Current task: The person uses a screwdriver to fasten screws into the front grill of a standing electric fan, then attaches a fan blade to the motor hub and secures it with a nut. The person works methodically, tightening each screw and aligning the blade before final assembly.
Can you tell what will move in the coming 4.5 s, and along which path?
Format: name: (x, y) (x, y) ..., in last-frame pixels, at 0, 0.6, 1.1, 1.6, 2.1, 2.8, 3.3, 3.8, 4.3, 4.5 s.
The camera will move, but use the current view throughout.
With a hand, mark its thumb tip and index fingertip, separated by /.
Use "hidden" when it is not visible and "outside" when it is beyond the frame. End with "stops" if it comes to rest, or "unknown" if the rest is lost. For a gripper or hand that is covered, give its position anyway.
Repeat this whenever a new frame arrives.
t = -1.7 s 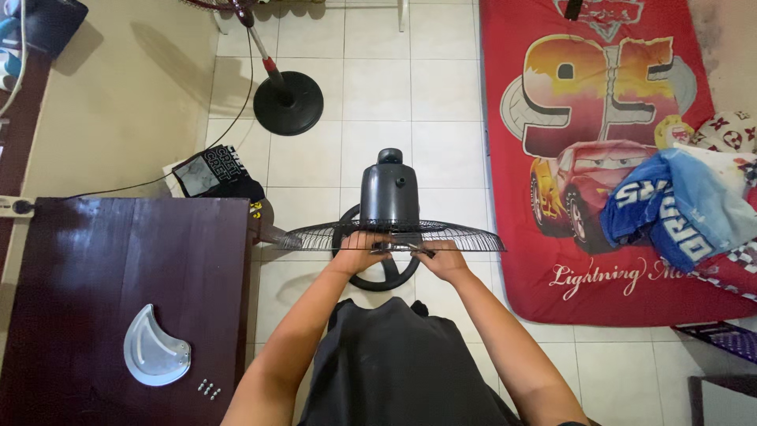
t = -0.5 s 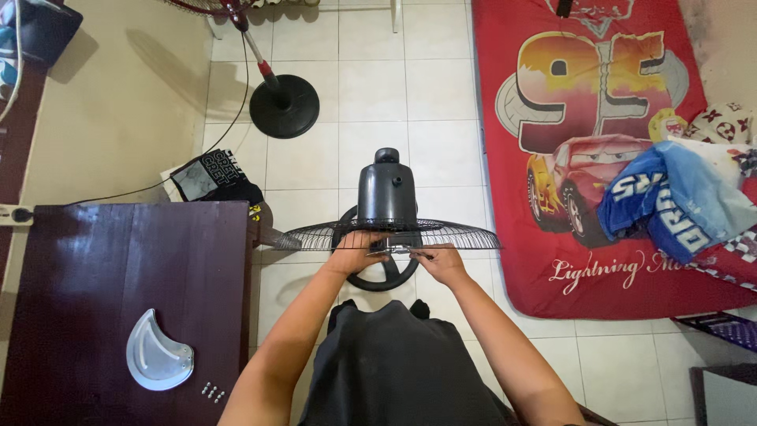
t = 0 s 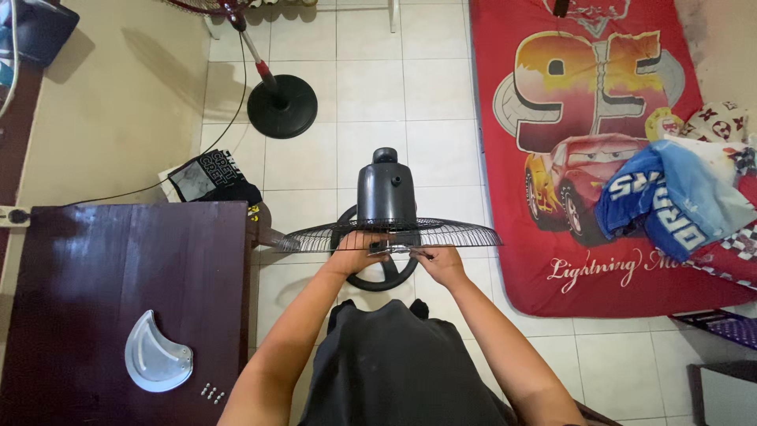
yellow-handled screwdriver: (420, 252) (421, 250) (425, 251) (432, 251) (440, 246) (435, 241) (429, 241) (430, 241) (421, 241) (419, 239)
right hand: (412, 255)/(412, 249) (413, 253)/(414, 248) (418, 258)/(424, 247) (437, 260)/(431, 248) (442, 251)/(448, 238) (439, 245)/(446, 234) (433, 242)/(440, 234) (431, 243)/(438, 233) (429, 252)/(431, 229) (427, 246)/(431, 230)

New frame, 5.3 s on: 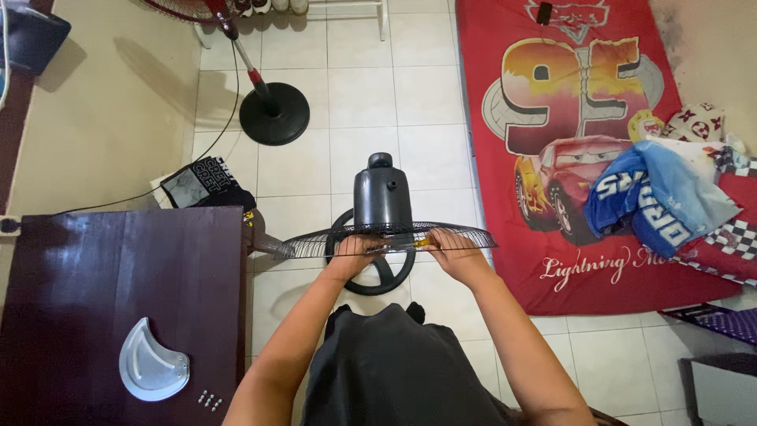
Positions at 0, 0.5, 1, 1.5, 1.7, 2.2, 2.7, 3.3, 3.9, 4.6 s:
right hand: (426, 252)/(433, 232) (433, 249)/(435, 237) (426, 249)/(434, 233) (427, 244)/(438, 235) (430, 254)/(434, 243) (425, 248)/(439, 243) (426, 252)/(430, 238) (425, 255)/(431, 244) stops

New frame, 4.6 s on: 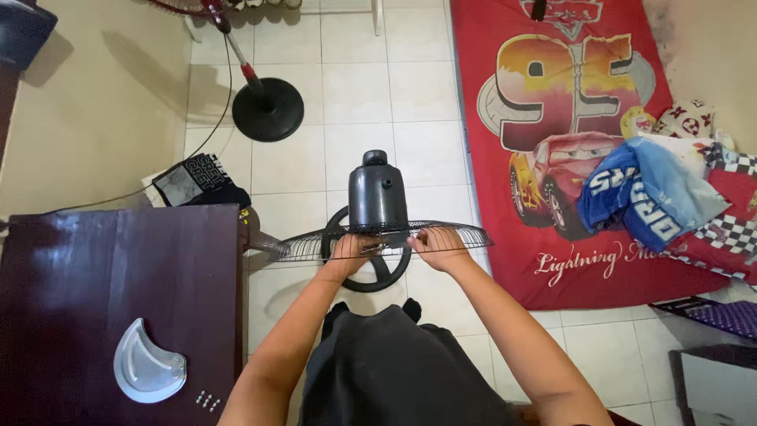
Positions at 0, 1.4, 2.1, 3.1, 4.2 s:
yellow-handled screwdriver: (410, 243) (410, 250) (416, 247) (412, 265) (228, 349)
left hand: (379, 251)/(381, 238) (381, 257)/(385, 244) (382, 257)/(385, 241) (342, 274)/(340, 262) (207, 397)/(208, 390)
right hand: (410, 240)/(424, 241) (410, 254)/(421, 249) (411, 249)/(424, 245) (422, 268)/(415, 262) (235, 357)/(237, 350)

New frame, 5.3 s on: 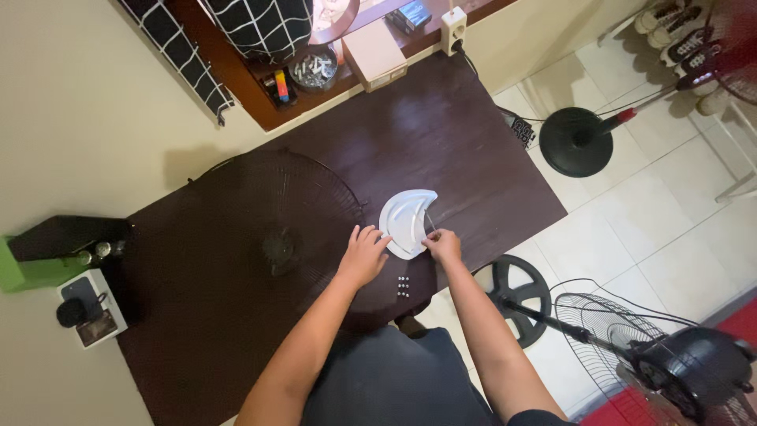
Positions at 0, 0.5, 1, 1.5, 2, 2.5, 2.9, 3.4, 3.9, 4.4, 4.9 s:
yellow-handled screwdriver: (433, 227) (448, 235) (457, 238) (433, 252) (427, 256) (449, 254) (500, 296) (570, 391) outside outside outside
silver crescent fan blade: (406, 221) (413, 224) (410, 216) (374, 223) (375, 223) (385, 221) (455, 239) (559, 305) (655, 389) (657, 385) (665, 379)
left hand: (385, 258)/(390, 236) (390, 255)/(389, 233) (411, 252)/(415, 249) (381, 255)/(385, 252) (383, 258)/(386, 254) (389, 255)/(394, 254) (448, 277)/(452, 277) (534, 345)/(533, 343) outside/(627, 425) outside/(640, 425) (636, 417)/(638, 410)
right hand: (421, 240)/(428, 238) (430, 239)/(432, 241) (435, 241)/(434, 244) (430, 259)/(430, 256) (424, 268)/(425, 260) (440, 260)/(446, 261) (478, 292)/(477, 294) (539, 372)/(545, 369) outside outside (640, 424)/outside

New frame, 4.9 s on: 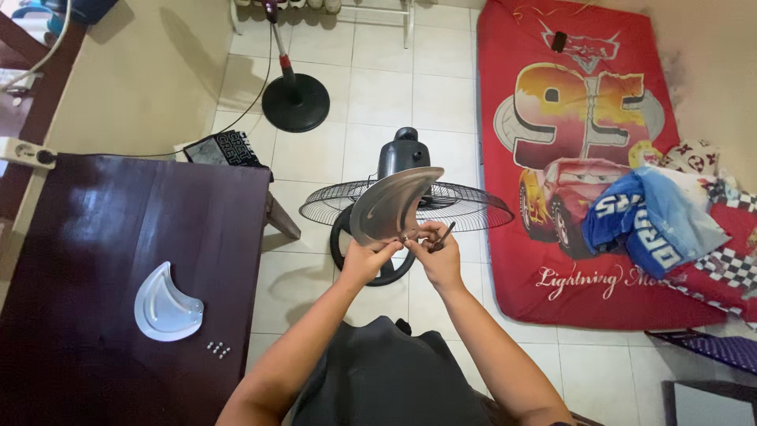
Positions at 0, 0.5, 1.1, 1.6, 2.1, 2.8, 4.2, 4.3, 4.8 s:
yellow-handled screwdriver: (442, 238) (442, 237) (438, 234) (421, 241) (396, 248) (393, 247) (410, 251) (410, 251) (410, 259)
silver crescent fan blade: (389, 207) (391, 203) (394, 204) (366, 186) (356, 183) (360, 186) (388, 223) (394, 225) (398, 236)
left hand: (399, 247)/(399, 240) (397, 242)/(400, 238) (396, 243)/(397, 239) (384, 224)/(382, 221) (376, 219)/(376, 216) (375, 220)/(374, 216) (379, 234)/(386, 222) (376, 236)/(386, 222) (372, 238)/(385, 222)
right hand: (410, 245)/(420, 232) (406, 245)/(408, 239) (403, 243)/(408, 242) (421, 247)/(415, 235) (399, 262)/(391, 235) (398, 262)/(390, 237) (406, 257)/(413, 248) (406, 257)/(412, 250) (404, 256)/(409, 252)

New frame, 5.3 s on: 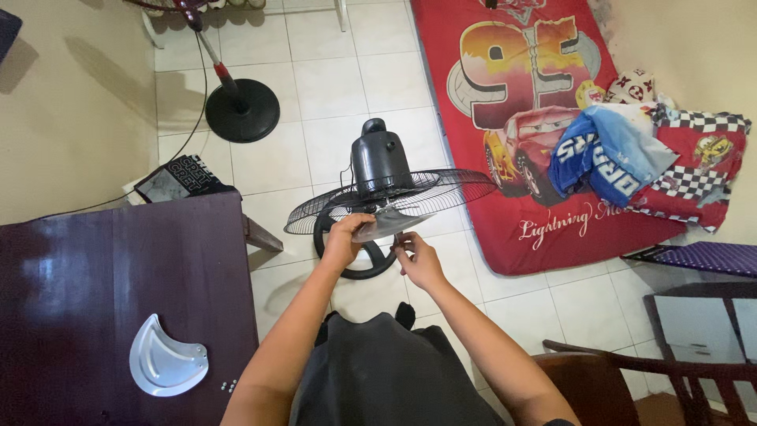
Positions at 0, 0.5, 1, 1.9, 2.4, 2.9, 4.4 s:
silver crescent fan blade: (388, 224) (383, 221) (379, 206) (379, 195) stops
left hand: (366, 236)/(373, 220) (367, 237)/(373, 220) (369, 221)/(369, 211) (370, 216)/(358, 200) (369, 215)/(364, 207) stops
right hand: (397, 250)/(400, 241) (398, 250)/(400, 241) (399, 248)/(413, 239) (398, 240)/(409, 236) (410, 234)/(403, 241) (408, 235)/(409, 239) (405, 240)/(411, 241)

